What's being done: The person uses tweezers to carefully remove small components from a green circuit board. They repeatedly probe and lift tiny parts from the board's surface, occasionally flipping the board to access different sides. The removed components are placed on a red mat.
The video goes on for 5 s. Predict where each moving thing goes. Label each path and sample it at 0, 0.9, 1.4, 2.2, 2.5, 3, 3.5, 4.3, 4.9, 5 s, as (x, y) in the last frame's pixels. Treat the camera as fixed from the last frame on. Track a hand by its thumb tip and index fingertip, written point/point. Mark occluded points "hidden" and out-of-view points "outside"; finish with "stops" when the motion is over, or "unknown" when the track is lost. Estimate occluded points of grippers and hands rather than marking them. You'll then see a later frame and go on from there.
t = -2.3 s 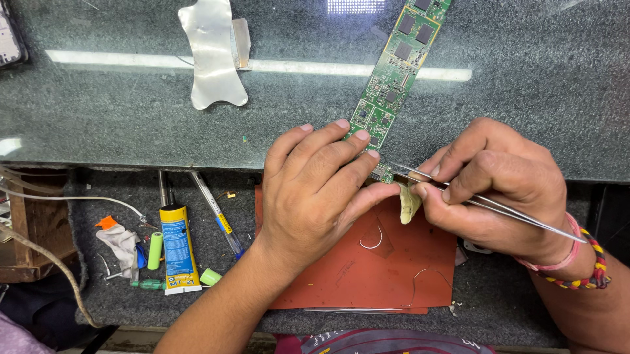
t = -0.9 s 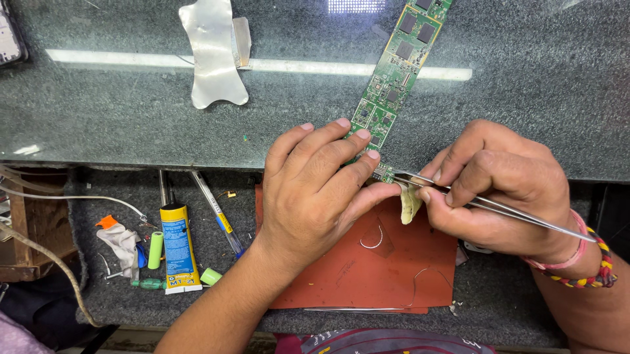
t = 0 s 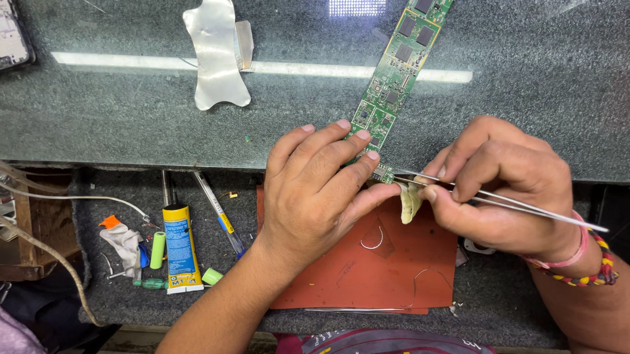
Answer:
long green circuit board: (400, 73) (406, 76) (405, 76) (409, 80) (410, 82) (423, 92) (435, 129) (440, 134) stops
long metal tweezers: (499, 201) (455, 215) (433, 222) (438, 226) (448, 244) (459, 250) (571, 241) (497, 219) (508, 218) (532, 229)
stained yellow cloth: (411, 200) (408, 199) (388, 191) (391, 191) (407, 191) (414, 202) (425, 205) stops
left hand: (393, 191)/(371, 161) (391, 195)/(373, 162) (387, 191)/(373, 163) (385, 193)/(375, 163) (388, 193)/(374, 164) (383, 194)/(374, 166) (360, 193)/(381, 159) (393, 182)/(383, 161) stops
right hand: (430, 191)/(465, 198) (424, 226)/(416, 205) (404, 199)/(392, 175) (409, 197)/(396, 178) (422, 211)/(414, 195) (427, 238)/(423, 216) (612, 205)/(534, 227) (453, 192)/(482, 202) (459, 198)/(491, 208) (467, 213)/(496, 222)

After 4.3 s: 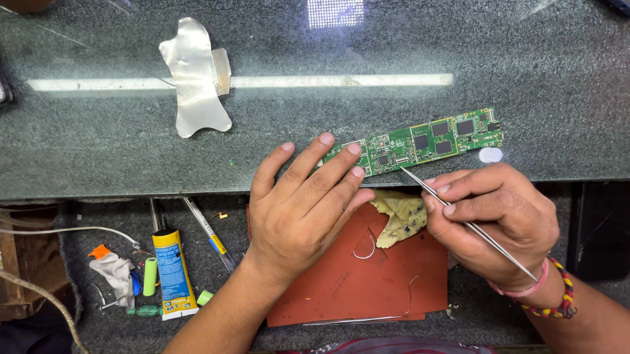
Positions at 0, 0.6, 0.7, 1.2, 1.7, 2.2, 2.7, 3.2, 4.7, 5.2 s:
long green circuit board: (408, 146) (408, 147) (409, 148) (412, 145) (405, 146) (409, 156) (407, 156) (410, 156) (397, 164) (400, 164)
long metal tweezers: (470, 224) (479, 222) (501, 232) (442, 222) (428, 223) (426, 223) (426, 219) (427, 217) (482, 226) (594, 214)
stained yellow cloth: (402, 213) (402, 213) (402, 213) (400, 213) (395, 213) (388, 215) (385, 211) (385, 210) (407, 207) (407, 207)
left hand: (369, 194)/(357, 175) (367, 193)/(357, 176) (365, 193)/(357, 174) (355, 193)/(360, 168) (351, 195)/(354, 166) (338, 199)/(353, 171) (347, 198)/(351, 164) (339, 194)/(353, 169) (352, 185)/(349, 157) (361, 197)/(352, 166)
right hand: (428, 200)/(454, 208) (433, 206)/(463, 214) (442, 220)/(468, 227) (424, 234)/(421, 205) (412, 235)/(413, 216) (407, 236)/(409, 216) (403, 235)/(404, 214) (404, 233)/(403, 209) (446, 203)/(461, 151) outside/(582, 186)

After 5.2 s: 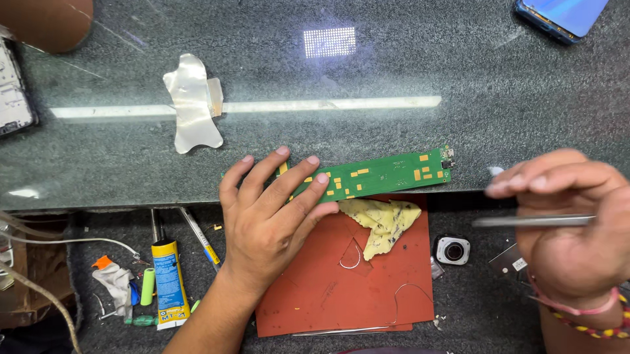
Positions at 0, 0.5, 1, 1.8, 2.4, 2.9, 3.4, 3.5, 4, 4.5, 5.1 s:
long green circuit board: (366, 178) (367, 175) (362, 174) (361, 173) (362, 174) (361, 174) (365, 174) (364, 174) (364, 175) (353, 168) (354, 166)
long metal tweezers: (541, 221) (536, 206) (519, 218) (513, 217) (508, 213) (505, 214) (483, 224) (477, 226) (478, 229) (500, 220) (487, 209)
left hand: (333, 209)/(323, 181) (341, 211)/(333, 183) (323, 198)/(341, 183) (323, 198)/(341, 183) (323, 198)/(341, 184) (323, 198)/(341, 183) (321, 201)/(345, 184) (321, 202)/(345, 183) (325, 204)/(340, 183) (372, 213)/(371, 184) (388, 215)/(401, 182)
right hand: (602, 186)/(531, 196) (477, 192)/(505, 190) (460, 191)/(483, 200) (457, 196)/(478, 200) (456, 197)/(475, 198) (454, 198)/(473, 199) (440, 205)/(460, 205) (437, 207)/(456, 206) (438, 207)/(458, 208) (446, 194)/(467, 198) (436, 187)/(457, 189)

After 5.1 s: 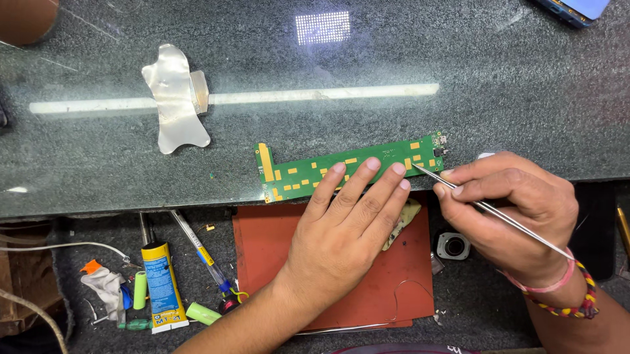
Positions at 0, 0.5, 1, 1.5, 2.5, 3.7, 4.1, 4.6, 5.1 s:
long green circuit board: (352, 167) (352, 167) (353, 168) (354, 169) (356, 170) (355, 172) (355, 168) (358, 172) (381, 123)
long metal tweezers: (493, 211) (492, 209) (489, 208) (492, 208) (593, 242) (589, 239) (519, 296) (516, 220) (471, 237)
left hand: (389, 218)/(402, 183) (385, 220)/(402, 182) (383, 219)/(402, 183) (380, 220)/(402, 185) (375, 222)/(403, 188) (379, 222)/(403, 189) (379, 227)/(402, 193) (286, 209)/(281, 168) (362, 222)/(338, 201)
right hand: (439, 188)/(461, 190) (439, 188)/(458, 189) (439, 190)/(458, 189) (440, 190)/(460, 189) (543, 223)/(611, 224) (534, 224)/(604, 216) (489, 283)/(449, 258) (467, 205)/(490, 202) (437, 219)/(467, 223)

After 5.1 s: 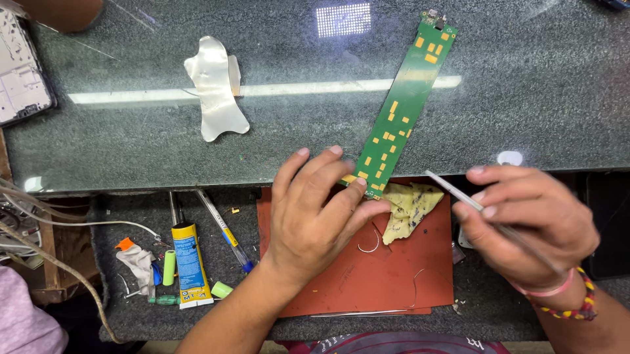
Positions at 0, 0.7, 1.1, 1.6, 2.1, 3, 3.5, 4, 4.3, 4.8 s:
long metal tweezers: (495, 222) (452, 231) (459, 214) (450, 221) (449, 222) (450, 223) (450, 222) (449, 226) (451, 222) (452, 221)
right hand: (460, 204)/(492, 208) (418, 222)/(441, 223) (418, 212)/(440, 212) (413, 215)/(436, 214) (413, 213)/(436, 214) (414, 217)/(436, 216) (414, 218)/(435, 216) (411, 224)/(431, 221) (413, 221)/(436, 217) (413, 219)/(434, 215)

